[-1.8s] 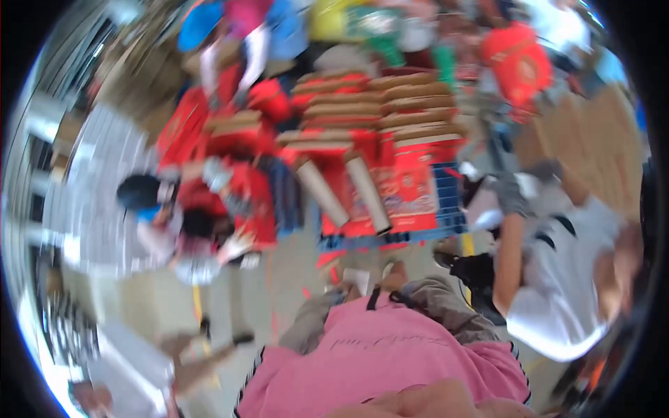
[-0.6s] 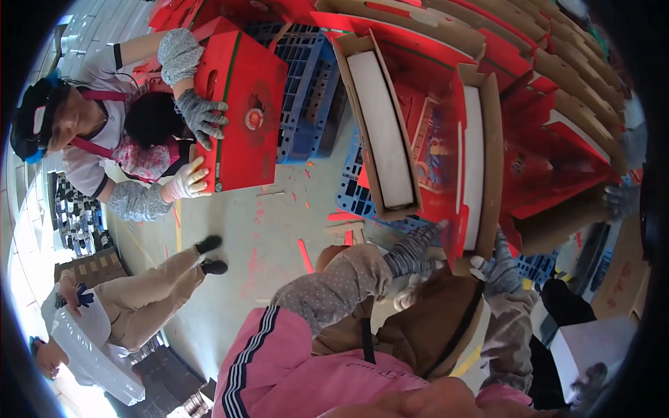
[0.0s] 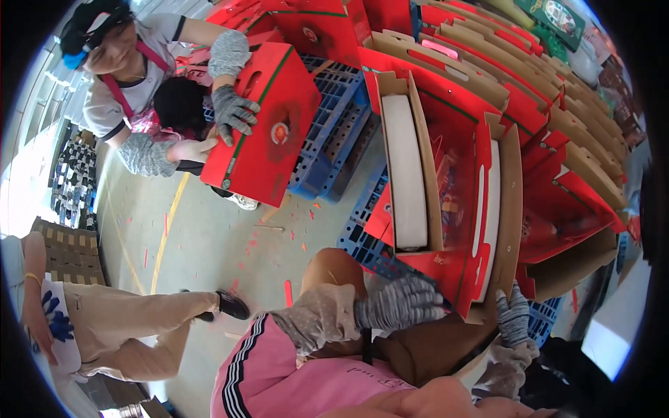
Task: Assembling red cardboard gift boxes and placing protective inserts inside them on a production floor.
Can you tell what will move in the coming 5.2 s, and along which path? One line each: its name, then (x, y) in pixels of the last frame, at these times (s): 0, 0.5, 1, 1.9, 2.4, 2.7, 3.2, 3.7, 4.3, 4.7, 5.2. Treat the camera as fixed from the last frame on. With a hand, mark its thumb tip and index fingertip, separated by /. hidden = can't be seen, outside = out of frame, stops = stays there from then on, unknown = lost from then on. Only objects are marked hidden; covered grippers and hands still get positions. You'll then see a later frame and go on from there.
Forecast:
red cardboard gift box with white insert: (406, 167) (406, 161) (405, 165) (387, 196) (391, 212) (384, 209) (396, 225) (391, 202) (394, 201) (390, 208) (396, 206)
red cardboard gift box with white insert: (483, 214) (488, 210) (489, 238) (479, 225) stops
left hand: (420, 317)/(440, 309) (427, 266)/(431, 234) (407, 266)/(414, 257) (286, 212)/(292, 206) (308, 209)/(309, 176) (313, 207)/(319, 186) (329, 222)/(355, 206) (330, 184)/(332, 177) (326, 176)/(321, 164) (317, 182)/(319, 179) (312, 176)/(316, 176)
right hand: (500, 293)/(509, 278) (509, 285)/(518, 273) (481, 301)/(495, 279) (474, 176)/(475, 163) (455, 245)/(469, 228) (432, 244)/(446, 218) (437, 254)/(442, 235) (436, 218)/(447, 207) (457, 225)/(483, 205) (461, 226)/(491, 209) (473, 222)/(482, 203)

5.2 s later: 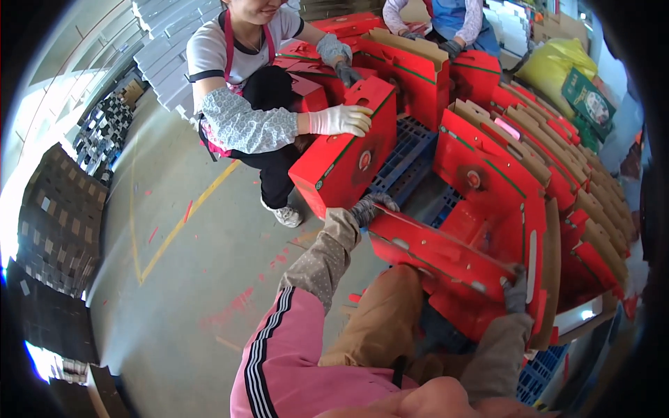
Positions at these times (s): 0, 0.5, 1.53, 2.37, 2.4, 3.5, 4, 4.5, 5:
red cardboard gift box with white insert: (439, 256) (445, 268) (447, 269) (445, 266) (441, 262) (439, 251) (447, 256) (441, 253) (451, 255)
left hand: (386, 206)/(389, 207) (379, 240)/(397, 222) (408, 252)/(436, 221) (410, 248)/(429, 225) (409, 251)/(430, 225) (402, 248)/(425, 219) (402, 253)/(423, 224) (463, 279)/(483, 264) (463, 285)/(485, 273)
right hand: (502, 282)/(513, 265) (504, 302)/(504, 285) (463, 318)/(476, 279) (475, 274)/(479, 250) (471, 277)/(475, 251) (470, 278)/(469, 250) (466, 284)/(468, 259) (461, 295)/(470, 271) (477, 301)/(490, 288)

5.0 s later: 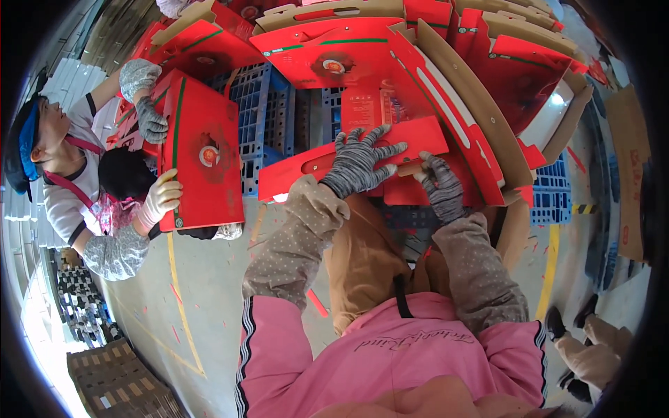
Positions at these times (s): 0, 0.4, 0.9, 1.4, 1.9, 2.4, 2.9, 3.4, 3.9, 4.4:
left hand: (390, 175)/(403, 146) (399, 165)/(404, 134) (394, 170)/(408, 140) (385, 173)/(401, 142) (383, 167)/(400, 138) (387, 168)/(403, 141) (391, 158)/(401, 140) (397, 164)/(402, 137) (400, 167)/(402, 139) (390, 141)/(381, 110)
right hand: (418, 177)/(422, 156) (433, 156)/(436, 139) (433, 156)/(432, 141) (428, 160)/(431, 144) (428, 151)/(431, 135) (430, 158)/(428, 139) (408, 157)/(413, 159) (410, 157)/(422, 156) (407, 167)/(416, 154) (407, 129)/(396, 107)

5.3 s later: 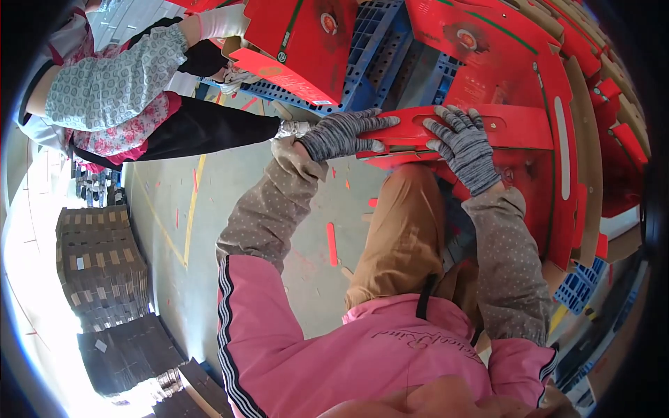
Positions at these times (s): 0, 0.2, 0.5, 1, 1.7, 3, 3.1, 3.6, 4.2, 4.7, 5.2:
red cardboard gift box with white insert: (460, 136) (460, 131) (457, 135) (458, 123) (470, 135) (450, 129) (460, 128) (478, 99) (513, 108) (573, 145) (573, 145)
red cardboard gift box with white insert: (559, 157) (559, 157) (559, 157) (559, 157) (559, 157) (559, 157) (559, 157) (559, 157) (560, 147) (524, 147) (508, 145)
left hand: (381, 155)/(395, 121) (386, 164)/(403, 125) (384, 164)/(404, 127) (389, 155)/(406, 124) (405, 159)/(414, 140) (401, 174)/(405, 141) (402, 172)/(406, 138) (406, 159)/(400, 133) (428, 172)/(428, 142) (513, 194)/(514, 146) (490, 180)/(506, 133)
right hand: (431, 148)/(427, 123) (435, 151)/(428, 127) (425, 166)/(415, 138) (435, 145)/(422, 129) (422, 174)/(426, 165) (417, 170)/(422, 152) (423, 168)/(422, 148) (428, 154)/(420, 132) (553, 246)/(594, 218) (476, 239)/(490, 221) (555, 125)/(579, 108)

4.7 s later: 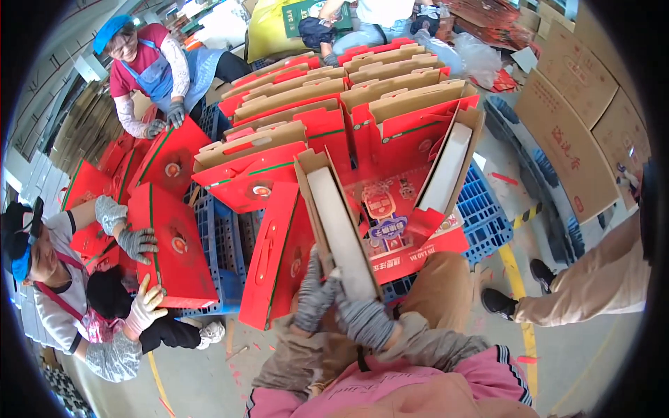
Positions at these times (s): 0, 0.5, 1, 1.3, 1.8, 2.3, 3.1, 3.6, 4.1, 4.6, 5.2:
red cardboard gift box with white insert: (338, 228) (335, 235) (324, 240) (316, 263) (339, 269) (334, 272) (338, 266) (330, 268) (345, 279) (349, 283) (344, 272)
left hand: (336, 272)/(313, 246) (322, 276)/(308, 241) (298, 282)/(291, 247) (263, 289)/(274, 261) (248, 319)/(237, 307) (286, 328)/(286, 315) (304, 315)/(303, 290) (284, 314)/(256, 309) (281, 316)/(262, 305) (304, 339)/(300, 315) (316, 308)/(305, 278)
right hand: (340, 316)/(340, 298) (336, 197)/(345, 163) (334, 184)/(339, 149) (359, 240)/(359, 212) (407, 242)/(406, 209) (394, 245)/(395, 237) (371, 244)/(365, 242) (376, 227)/(390, 199) (394, 232)/(391, 226) (428, 271)/(389, 248) (383, 254)/(365, 236)

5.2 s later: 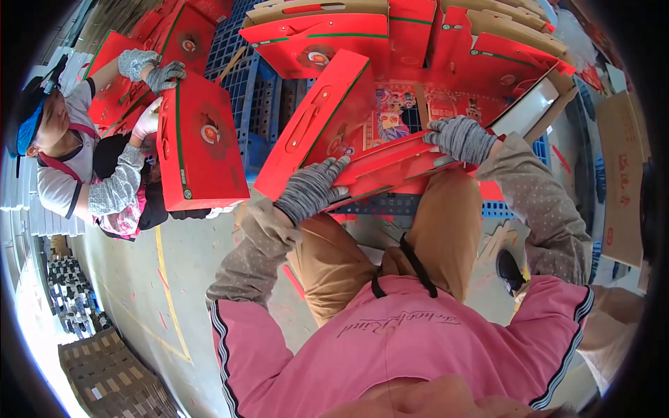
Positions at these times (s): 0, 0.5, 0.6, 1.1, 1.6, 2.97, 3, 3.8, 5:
left hand: (350, 197)/(346, 160) (348, 205)/(346, 161) (348, 206)/(346, 161) (352, 207)/(349, 164) (425, 175)/(425, 138) (426, 175)/(429, 153) (429, 176)/(432, 153) stops
right hand: (437, 164)/(424, 138) (435, 172)/(417, 146) (434, 171)/(418, 148) (431, 174)/(421, 151) (434, 172)/(424, 149) (439, 179)/(442, 171) (441, 178)/(442, 173) (438, 167)/(442, 169) (444, 176)/(449, 161)

